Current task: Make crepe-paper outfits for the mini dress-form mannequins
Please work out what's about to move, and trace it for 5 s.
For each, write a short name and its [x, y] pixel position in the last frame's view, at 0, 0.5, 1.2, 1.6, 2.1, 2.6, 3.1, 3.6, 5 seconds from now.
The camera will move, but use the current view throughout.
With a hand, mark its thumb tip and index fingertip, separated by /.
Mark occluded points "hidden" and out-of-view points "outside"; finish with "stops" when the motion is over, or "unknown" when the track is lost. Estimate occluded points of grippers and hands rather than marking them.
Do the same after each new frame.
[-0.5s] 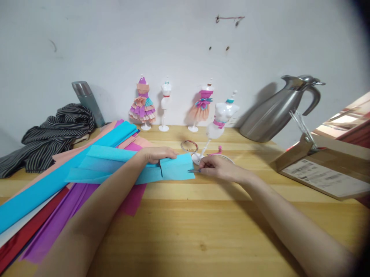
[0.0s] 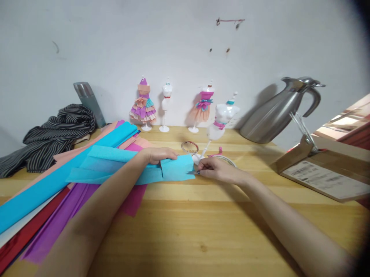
blue-handled thread snips: [195, 173] [201, 173] [203, 171] [202, 168] [201, 167] [200, 168] [197, 171] [195, 172] [194, 172]
right hand: [200, 173]/[202, 175] [205, 172]/[207, 174] [209, 172]/[211, 173] [205, 169]/[208, 170] [205, 169]/[207, 170] [202, 170]/[204, 172] [200, 173]/[201, 173] [195, 173]/[200, 174] [196, 173]/[201, 174]

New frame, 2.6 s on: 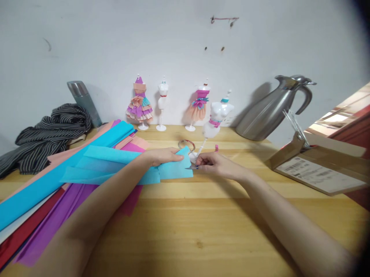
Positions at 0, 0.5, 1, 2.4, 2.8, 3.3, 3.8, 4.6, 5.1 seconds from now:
blue-handled thread snips: [197, 166] [193, 169] [191, 170] [190, 170] [189, 170] [186, 172] [185, 171] [186, 171] [180, 174]
right hand: [198, 168]/[200, 169] [196, 171]/[197, 171] [191, 171]/[196, 172] [192, 171]/[197, 172] [190, 171]/[197, 172] [186, 172]/[197, 173] [185, 172]/[197, 172] [186, 172]/[196, 174] [179, 174]/[186, 175]

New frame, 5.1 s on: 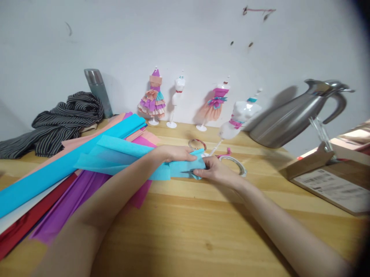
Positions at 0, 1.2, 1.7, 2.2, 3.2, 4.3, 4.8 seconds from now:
blue-handled thread snips: [193, 172] [189, 172] [186, 172] [184, 173] stops
right hand: [192, 173]/[198, 174] [190, 174]/[189, 174] [186, 175]/[193, 175] [185, 175]/[194, 175] [183, 176]/[187, 177] [182, 177]/[182, 177] [181, 177]/[181, 177]

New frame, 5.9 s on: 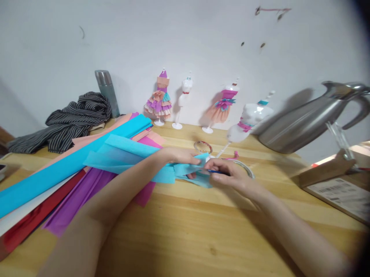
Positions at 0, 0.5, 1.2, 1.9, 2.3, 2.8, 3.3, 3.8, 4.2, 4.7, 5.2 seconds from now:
light blue crepe paper sheet: [128, 156] [128, 158] [127, 146] [115, 156] stops
small light blue crepe paper piece: [198, 179] [196, 184] [217, 190] [212, 172] [217, 174] [221, 155] [227, 151] [236, 145] [256, 130] [273, 120] [268, 125]
blue-handled thread snips: [213, 171] [223, 164] [240, 175] [231, 164] [233, 161] [236, 153] [249, 147] [253, 151] [266, 136] [279, 129] [284, 132]
left hand: [205, 165]/[206, 168] [205, 176]/[205, 171] [154, 132]/[157, 133] [222, 162]/[213, 161] [229, 177]/[225, 170] [230, 156]/[222, 154] [221, 153]/[217, 147] [228, 145]/[223, 141] [237, 134]/[225, 131] [249, 127]/[237, 117] [241, 125]/[231, 120]
right hand: [207, 176]/[206, 174] [213, 169]/[220, 173] [232, 184]/[243, 188] [226, 172]/[234, 175] [223, 168]/[230, 171] [225, 154]/[221, 157] [236, 151]/[242, 158] [235, 150]/[238, 149] [253, 138]/[251, 141] [266, 132]/[262, 132] [269, 133]/[269, 134]

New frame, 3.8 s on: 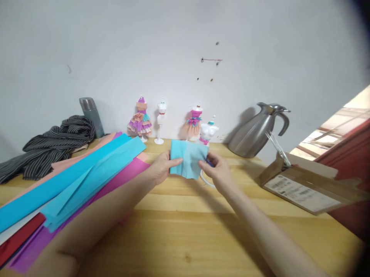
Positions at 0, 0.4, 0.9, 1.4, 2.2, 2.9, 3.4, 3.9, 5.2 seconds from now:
small light blue crepe paper piece: [188, 159] [197, 149] [206, 143] [204, 145] [165, 124] [183, 128] [209, 159] [198, 154] [198, 157]
blue-handled thread snips: [209, 162] [216, 149] [224, 144] [227, 145] [202, 173] [189, 169] hidden hidden [233, 148]
white mini mannequin with teal collar and pink waistband: [205, 140] [205, 140] [205, 140] [205, 140] [203, 140] [195, 149] [189, 161] [180, 177] [200, 132]
left hand: [188, 159]/[188, 155] [192, 150]/[188, 148] [201, 144]/[196, 136] [196, 142]/[193, 138] [155, 126]/[157, 121] [165, 129]/[166, 126] [189, 151]/[184, 147] [181, 144]/[181, 135] [195, 158]/[194, 153]
right hand: [196, 162]/[200, 161] [208, 152]/[209, 153] [216, 147]/[216, 146] [218, 147]/[220, 147] [198, 177]/[198, 181] [185, 172]/[180, 172] unknown

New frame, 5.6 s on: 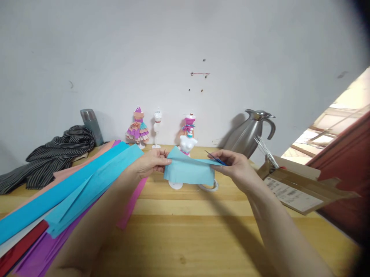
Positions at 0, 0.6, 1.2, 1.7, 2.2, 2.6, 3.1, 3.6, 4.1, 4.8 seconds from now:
small light blue crepe paper piece: [191, 168] [192, 165] [187, 163] [184, 163] [186, 163] [186, 165] [186, 161] [183, 153] [185, 149] [183, 150]
blue-handled thread snips: [216, 159] [232, 167] [223, 154] [229, 158] [228, 159] [232, 157] [225, 156] [217, 151] [212, 145] [211, 143]
right hand: [207, 165]/[210, 159] [215, 172]/[209, 152] [212, 156]/[214, 157] [213, 160]/[210, 157] [212, 161]/[212, 156] [215, 160]/[214, 155] [212, 157]/[215, 161] [205, 155]/[210, 156] [200, 146]/[207, 152] [200, 147]/[207, 151]

